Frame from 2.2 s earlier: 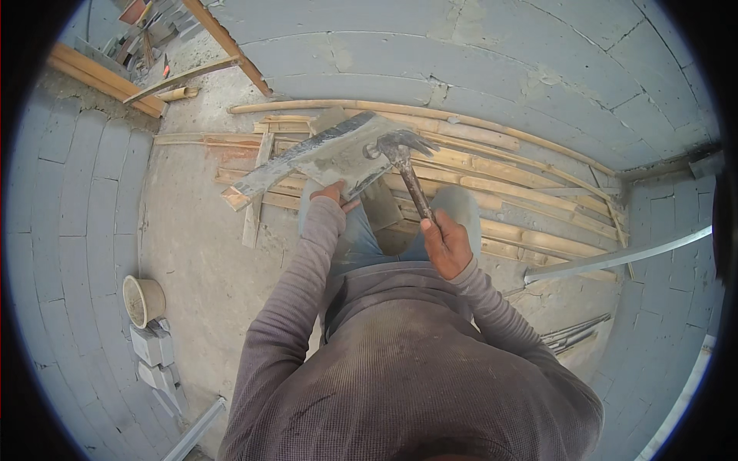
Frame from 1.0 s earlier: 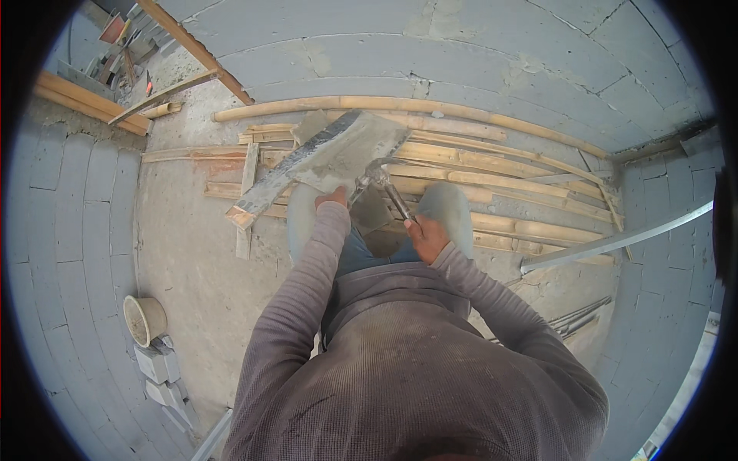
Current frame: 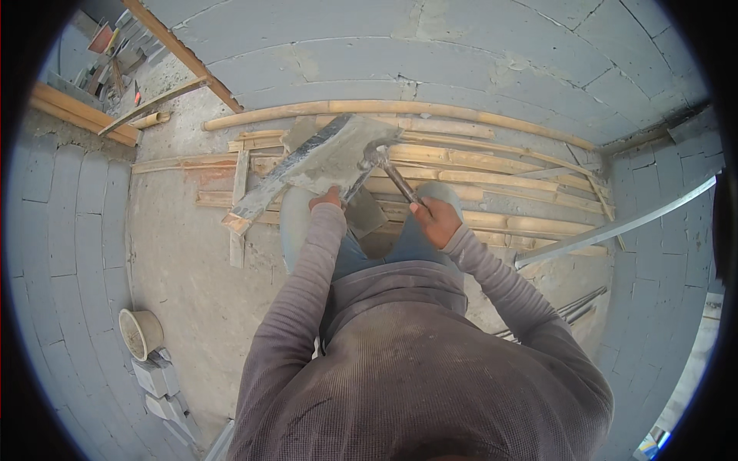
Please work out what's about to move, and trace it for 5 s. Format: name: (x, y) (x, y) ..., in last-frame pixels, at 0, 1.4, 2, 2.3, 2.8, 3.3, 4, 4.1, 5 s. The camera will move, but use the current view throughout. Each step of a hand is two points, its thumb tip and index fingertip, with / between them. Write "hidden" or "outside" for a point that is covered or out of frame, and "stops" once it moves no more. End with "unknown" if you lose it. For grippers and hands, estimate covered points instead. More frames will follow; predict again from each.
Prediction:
claw hammer: (398, 180) (417, 158) (421, 179) (473, 203) (443, 186) (423, 178) (458, 157) (450, 157) (461, 151)
cement-stained L-shaped wooden formwork board: (331, 156) (331, 156) (338, 147) (334, 154) (341, 141) (347, 141) (342, 135) (340, 134) (342, 129)
left hand: (337, 182)/(330, 191) (335, 181)/(328, 191) (333, 169)/(335, 175) (326, 176)/(314, 181) (335, 157)/(315, 163) (342, 175)/(328, 177) (337, 157)/(323, 156) (334, 155)/(320, 154) (330, 147)/(311, 145)
right hand: (413, 202)/(423, 210) (428, 207)/(436, 218) (432, 209)/(432, 226) (472, 226)/(466, 241) (444, 201)/(438, 213) (423, 188)/(421, 203) (449, 173)/(438, 186) (442, 177)/(435, 191) (448, 173)/(444, 182)

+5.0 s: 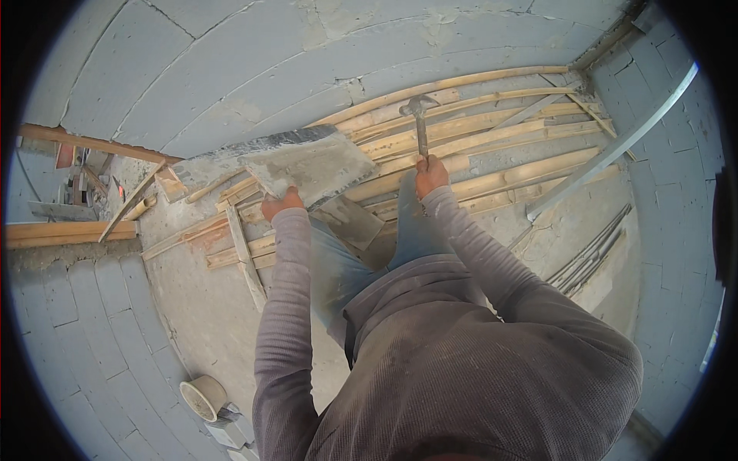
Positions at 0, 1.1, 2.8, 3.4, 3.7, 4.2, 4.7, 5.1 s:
claw hammer: (422, 133) (387, 174) (382, 186) (345, 155) (310, 111) (341, 165) (355, 145) (311, 136)
cement-stained L-shaped wooden formwork board: (297, 164) (293, 158) (293, 161) (289, 154) (289, 152) (284, 166) (299, 147) (303, 148)
left hand: (293, 186)/(277, 191) (289, 187)/(280, 188) (287, 188)/(277, 191) (281, 170)/(276, 172) (268, 163)/(282, 169) (254, 190)/(264, 191) (271, 165)/(277, 163) (271, 161)/(273, 161)
right hand: (418, 159)/(419, 169) (393, 176)/(401, 184) (380, 194)/(378, 207) (363, 184)/(371, 184) (327, 138)/(333, 129) (352, 179)/(355, 171) (368, 155)/(370, 152) (346, 150)/(344, 142)

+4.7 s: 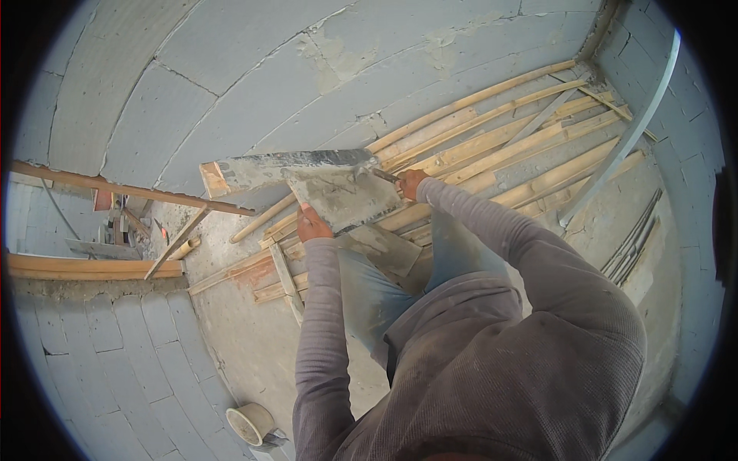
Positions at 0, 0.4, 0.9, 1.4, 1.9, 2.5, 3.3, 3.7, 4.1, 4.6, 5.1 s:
claw hammer: (383, 175) (339, 173) (371, 185) (404, 186) (402, 172) (389, 159) (405, 174) (395, 190) (400, 195) (412, 188) (354, 186)
left hand: (305, 204)/(311, 200) (305, 200)/(307, 199) (298, 200)/(306, 206) (296, 200)/(303, 204) (292, 206)/(300, 208) (294, 201)/(297, 203) (286, 215)/(296, 227) (284, 217)/(295, 224) (288, 214)/(297, 221) (295, 203)/(300, 206) (281, 197)/(288, 196)
right hand: (397, 184)/(398, 180) (373, 183)/(371, 175) (400, 185)/(397, 179) (419, 186)/(416, 179) (417, 173)/(413, 167) (407, 161)/(402, 154) (424, 179)/(421, 172) (419, 191)/(415, 185) (423, 200)/(420, 192) (430, 194)/(432, 187) (381, 189)/(380, 179)

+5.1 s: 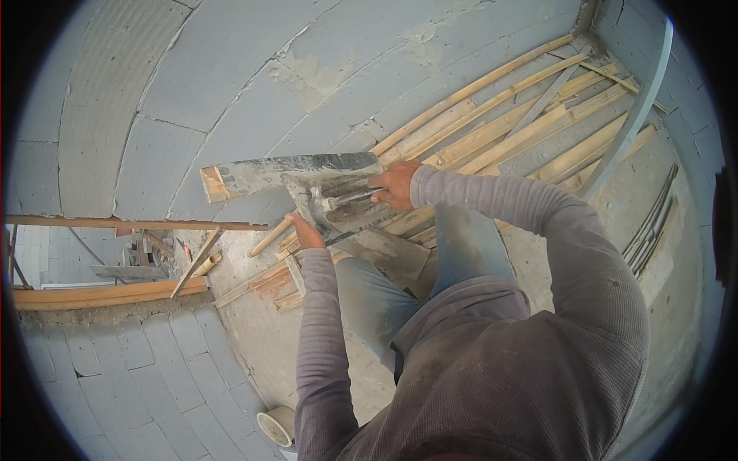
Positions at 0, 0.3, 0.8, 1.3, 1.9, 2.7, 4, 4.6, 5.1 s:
claw hammer: (352, 197) (363, 197) (348, 182) (378, 183) (399, 218) (402, 244) (453, 258) (449, 268) (452, 270)
cement-stained L-shaped wooden formwork board: (327, 191) (322, 197) (325, 193) (331, 193) (325, 211) (288, 345) (379, 262) (376, 268) (376, 267)
left hand: (283, 214)/(294, 209) (293, 216)/(304, 216) (316, 207)/(317, 210) (317, 215)/(320, 215) (323, 230)/(324, 238) (315, 365)/(322, 362) (406, 341)/(401, 348) (398, 337)/(399, 339) (398, 340)/(396, 343)
right hand: (379, 198)/(379, 187) (389, 204)/(389, 195) (369, 196)/(371, 190) (385, 200)/(390, 192) (415, 226)/(418, 218) (401, 255)/(408, 260) (412, 242)/(421, 239) (411, 251)/(419, 249) (412, 252)/(420, 249)

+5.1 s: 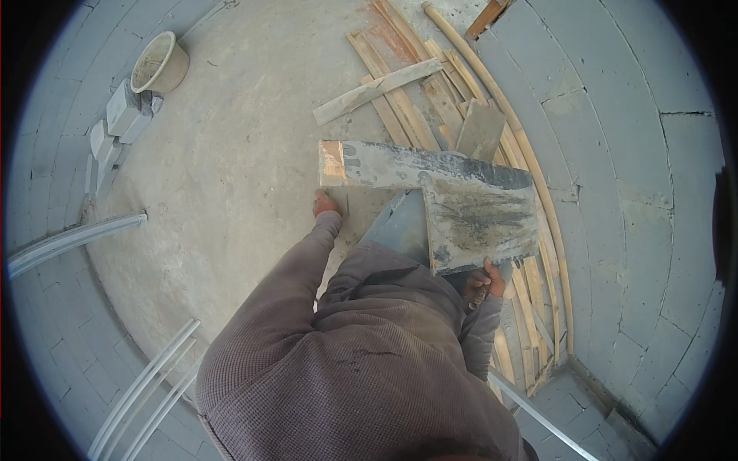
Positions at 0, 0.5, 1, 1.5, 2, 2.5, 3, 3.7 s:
claw hammer: (475, 301) (477, 300) (481, 297) (481, 296) (482, 294) hidden hidden outside
cement-stained L-shaped wooden formwork board: (464, 206) (465, 207) (466, 202) (467, 205) (470, 211) (514, 247) (516, 280) outside
small bunch of metal nails: hidden hidden (316, 182) (316, 172) (315, 162) (301, 53) hidden hidden
left hand: (329, 197)/(323, 194) (350, 199)/(338, 197) (325, 178)/(324, 178) (336, 155)/(334, 154) (308, 146)/(314, 150) (304, 24)/(304, 40) (103, 79)/(103, 91) unknown
right hand: (489, 258)/(492, 266) (492, 258)/(493, 267) (493, 257)/(494, 268) (494, 259)/(494, 272) (495, 265)/(496, 274) (519, 282)/(516, 279) (602, 316)/(585, 300) outside

